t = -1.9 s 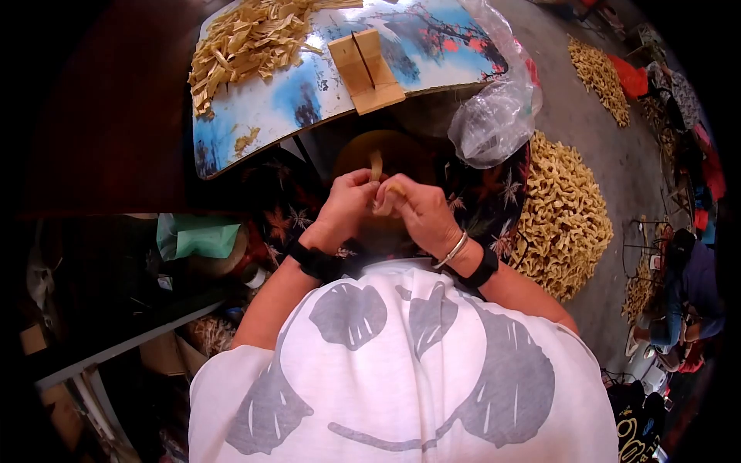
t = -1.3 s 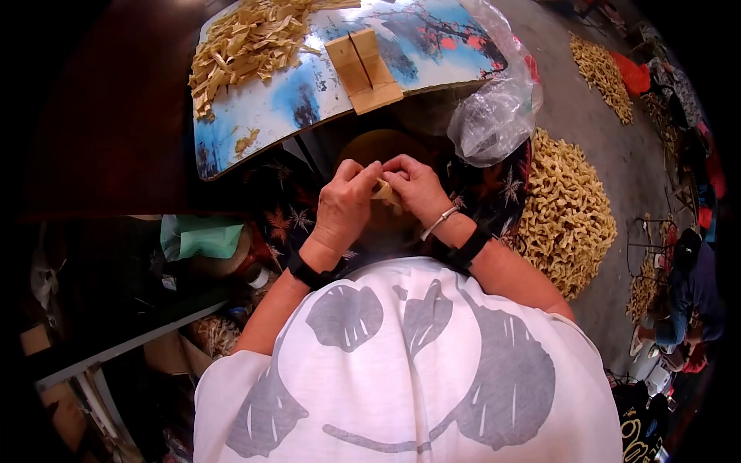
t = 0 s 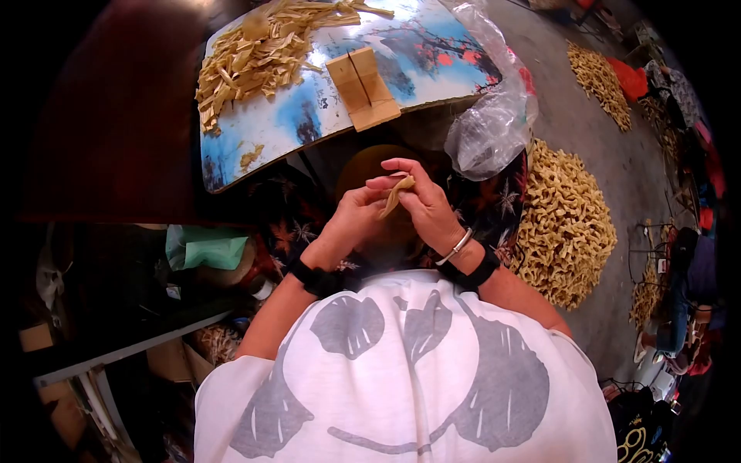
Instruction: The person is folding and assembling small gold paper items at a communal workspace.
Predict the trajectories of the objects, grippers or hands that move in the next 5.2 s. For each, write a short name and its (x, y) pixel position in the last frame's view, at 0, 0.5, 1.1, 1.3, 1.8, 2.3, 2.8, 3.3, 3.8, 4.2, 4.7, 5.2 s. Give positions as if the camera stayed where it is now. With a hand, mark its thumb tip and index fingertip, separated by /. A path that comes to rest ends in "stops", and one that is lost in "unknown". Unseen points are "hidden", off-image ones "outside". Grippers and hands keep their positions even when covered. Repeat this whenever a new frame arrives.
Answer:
long golden strip: (396, 193) (381, 199) (369, 201) (373, 185) (358, 174) (368, 161) (379, 172) (365, 200) (368, 117) (359, 75) (330, 89) (363, 142)
left hand: (391, 197)/(393, 197) (373, 196)/(372, 196) (357, 191)/(355, 186) (362, 189)/(361, 187) (334, 169)/(335, 170) (371, 186)/(376, 179) (369, 192)/(368, 196) (365, 171)/(365, 172) (360, 129)/(356, 120) (346, 77)/(350, 84) (326, 89)/(336, 92) (351, 143)/(354, 137)
right hand: (399, 192)/(389, 165) (388, 188)/(388, 185) (370, 205)/(367, 209) (378, 188)/(372, 193) (386, 184)/(387, 185) (371, 167)/(373, 170) (367, 184)/(370, 187) (367, 185)/(373, 191) (378, 98)/(375, 112) (375, 63)/(382, 70) (384, 81)/(391, 79) (356, 168)/(365, 154)

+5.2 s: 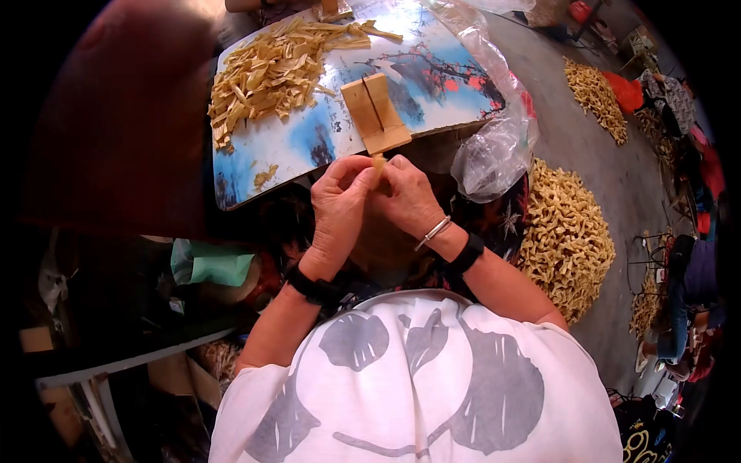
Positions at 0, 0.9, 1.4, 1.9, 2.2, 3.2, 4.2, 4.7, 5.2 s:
long golden strip: (377, 167) (396, 220) (386, 222) (377, 215) (368, 202) (387, 210) (350, 108) (388, 186) (382, 193)
left hand: (367, 168)/(369, 162) (385, 224)/(388, 218) (381, 220)/(380, 213) (367, 209)/(367, 207) (343, 193)/(345, 190) (381, 215)/(385, 226) (347, 107)/(349, 117) (390, 173)/(390, 169) (376, 212)/(392, 222)
right hand: (370, 192)/(378, 179) (396, 210)/(400, 211) (391, 212)/(385, 215) (390, 213)/(383, 226) (393, 225)/(390, 232) (386, 205)/(389, 207) (393, 98)/(398, 102) (388, 203)/(392, 168) (382, 218)/(380, 222)

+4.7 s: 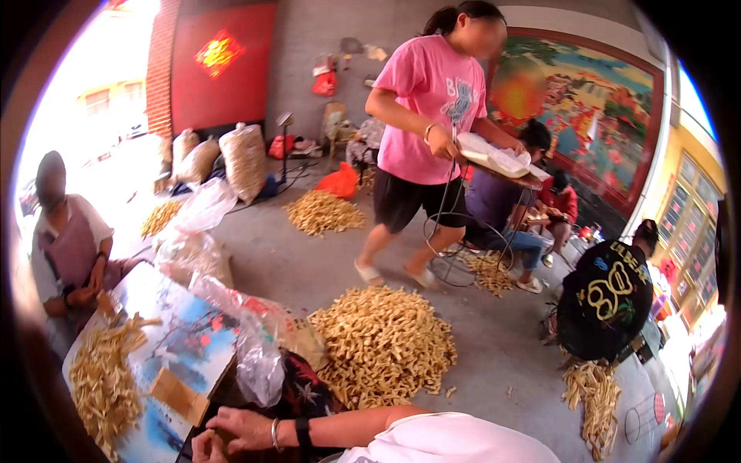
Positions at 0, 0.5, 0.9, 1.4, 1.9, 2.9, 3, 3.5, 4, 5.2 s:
long golden strip: (220, 439) (222, 445) (224, 449) (226, 454) (248, 447) hidden hidden (233, 444) (214, 439) (218, 437)
left hand: (212, 432)/(211, 428) (231, 457)/(245, 456) outside/(250, 458) (232, 453)/(236, 451) (253, 460)/(254, 458) (253, 450)/(247, 440) (250, 451)/(243, 441) (240, 448)/(238, 448) (228, 446)/(222, 436) (219, 447)/(226, 447)
right hand: (230, 447)/(213, 426) (236, 458)/(238, 461) (242, 448)/(239, 448) outside (240, 441)/(240, 436) (240, 440)/(241, 435) (235, 445)/(234, 442) (238, 449)/(239, 446) (240, 450)/(235, 445) (214, 430)/(219, 433)

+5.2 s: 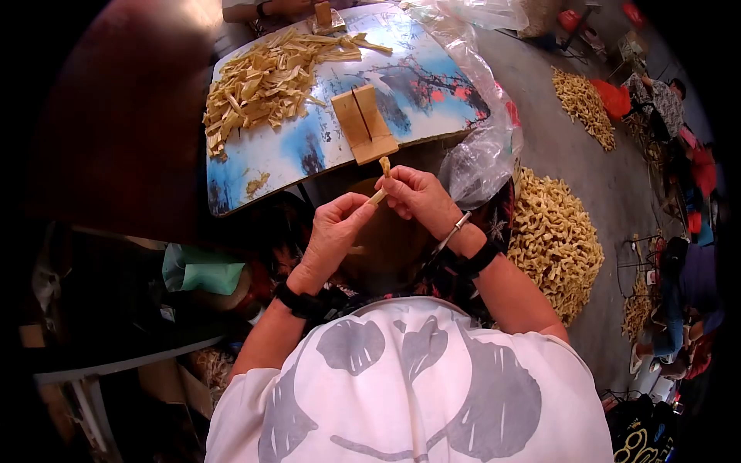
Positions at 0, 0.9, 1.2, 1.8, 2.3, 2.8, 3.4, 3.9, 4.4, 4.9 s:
long golden strip: (379, 194) (335, 112) (364, 144) (350, 129) (343, 97) (346, 104) (319, 162) (394, 188) (393, 237) (387, 230)
small golden knot: hidden (380, 114) (383, 180) (369, 142) (362, 105) (369, 117) (401, 171) hidden hidden hidden
left hand: (370, 205)/(375, 209) (342, 115)/(347, 116) (375, 151)/(378, 148) (362, 137)/(365, 137) (356, 102)/(356, 104) (356, 108)/(358, 111) (323, 155)/(335, 159) (378, 218)/(371, 196) (384, 235)/(386, 228) (378, 225)/(378, 222)
right hand: (382, 183)/(383, 191) (382, 116)/(388, 117) (381, 164)/(380, 178) (374, 140)/(378, 138) (367, 104)/(370, 101) (371, 115)/(376, 117) (405, 169)/(393, 160) (389, 186)/(379, 177) (395, 224)/(394, 218) (388, 207)/(390, 215)

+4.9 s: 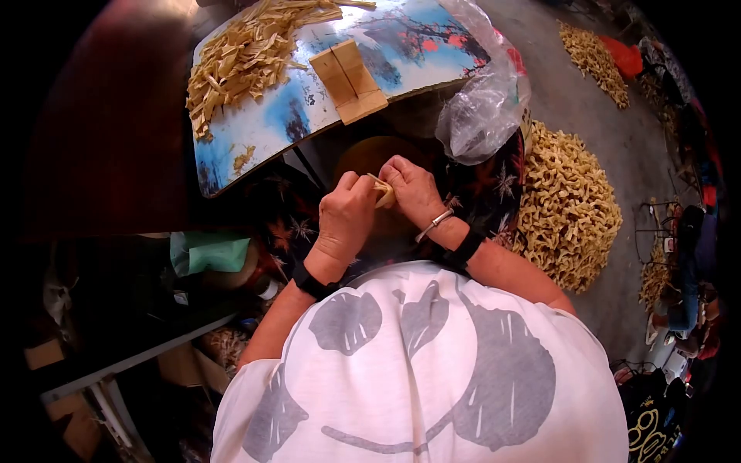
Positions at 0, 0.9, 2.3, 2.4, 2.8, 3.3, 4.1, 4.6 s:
long golden strip: (382, 192) (366, 176) (364, 182) (366, 181) (371, 159) (348, 72) (322, 120) (366, 161)
left hand: (370, 187)/(371, 184) (352, 173)/(352, 173) (352, 188)/(356, 187) (355, 188)/(361, 189) (364, 174)/(370, 178) (330, 77)/(329, 80) (324, 115)/(329, 112) (320, 170)/(340, 176)
right hand: (381, 167)/(385, 175) (390, 187)/(385, 175) (365, 170)/(369, 165) (364, 175)/(370, 171) (369, 148)/(376, 152) (360, 58)/(368, 62) (375, 120)/(383, 108) (361, 160)/(362, 149)

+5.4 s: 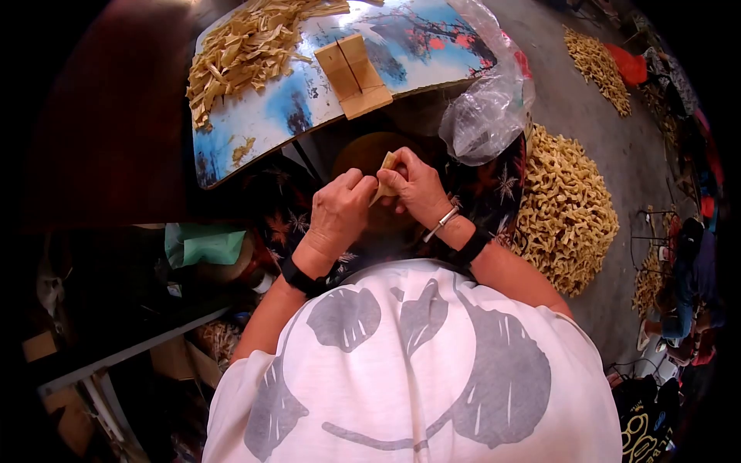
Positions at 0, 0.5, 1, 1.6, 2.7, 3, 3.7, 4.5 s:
long golden strip: (386, 178) (373, 188) (364, 171) (357, 165) (373, 160) (374, 156) (324, 67) (321, 121)
small golden knot: hidden hidden hidden hidden hidden hidden (363, 57) (366, 160)
left hand: (366, 190)/(375, 183) (363, 181)/(369, 170) (360, 178)/(360, 176) (347, 162)/(352, 158) (360, 169)/(367, 182) (360, 167)/(367, 179) (327, 68)/(329, 77) (352, 128)/(357, 133)
right hand: (381, 172)/(390, 178) (375, 176)/(376, 178) (376, 163)/(367, 173) (388, 193)/(394, 188) (380, 139)/(382, 140) (385, 131)/(387, 137) (367, 63)/(373, 62) (364, 143)/(363, 156)

